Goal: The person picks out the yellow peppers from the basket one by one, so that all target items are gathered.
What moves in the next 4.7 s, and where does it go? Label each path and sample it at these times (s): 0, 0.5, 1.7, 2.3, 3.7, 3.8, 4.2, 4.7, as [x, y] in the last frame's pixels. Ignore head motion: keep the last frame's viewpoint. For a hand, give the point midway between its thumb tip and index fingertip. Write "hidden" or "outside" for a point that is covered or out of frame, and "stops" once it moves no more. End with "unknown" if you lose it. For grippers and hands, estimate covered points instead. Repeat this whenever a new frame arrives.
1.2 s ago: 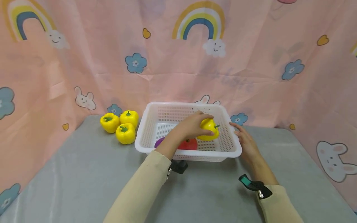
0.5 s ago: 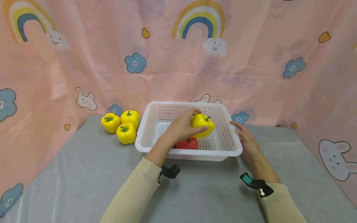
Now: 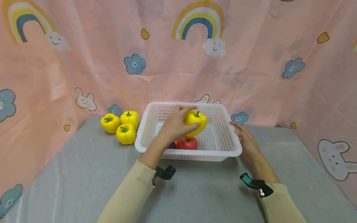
yellow bell pepper: [195, 123] [190, 126] [167, 123] [143, 124] [109, 114] [109, 115] [106, 116] [103, 121]
left hand: [203, 116] [198, 119] [173, 120] [149, 121] [116, 110] [116, 111] [113, 112] [109, 114]

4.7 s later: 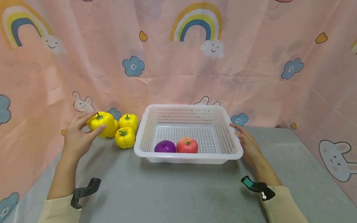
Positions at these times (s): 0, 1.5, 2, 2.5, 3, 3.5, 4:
yellow bell pepper: [101, 124] [101, 135] [102, 138] [102, 139] stops
left hand: [108, 118] [108, 128] [108, 131] [108, 133] [108, 134] [107, 134] [105, 132]

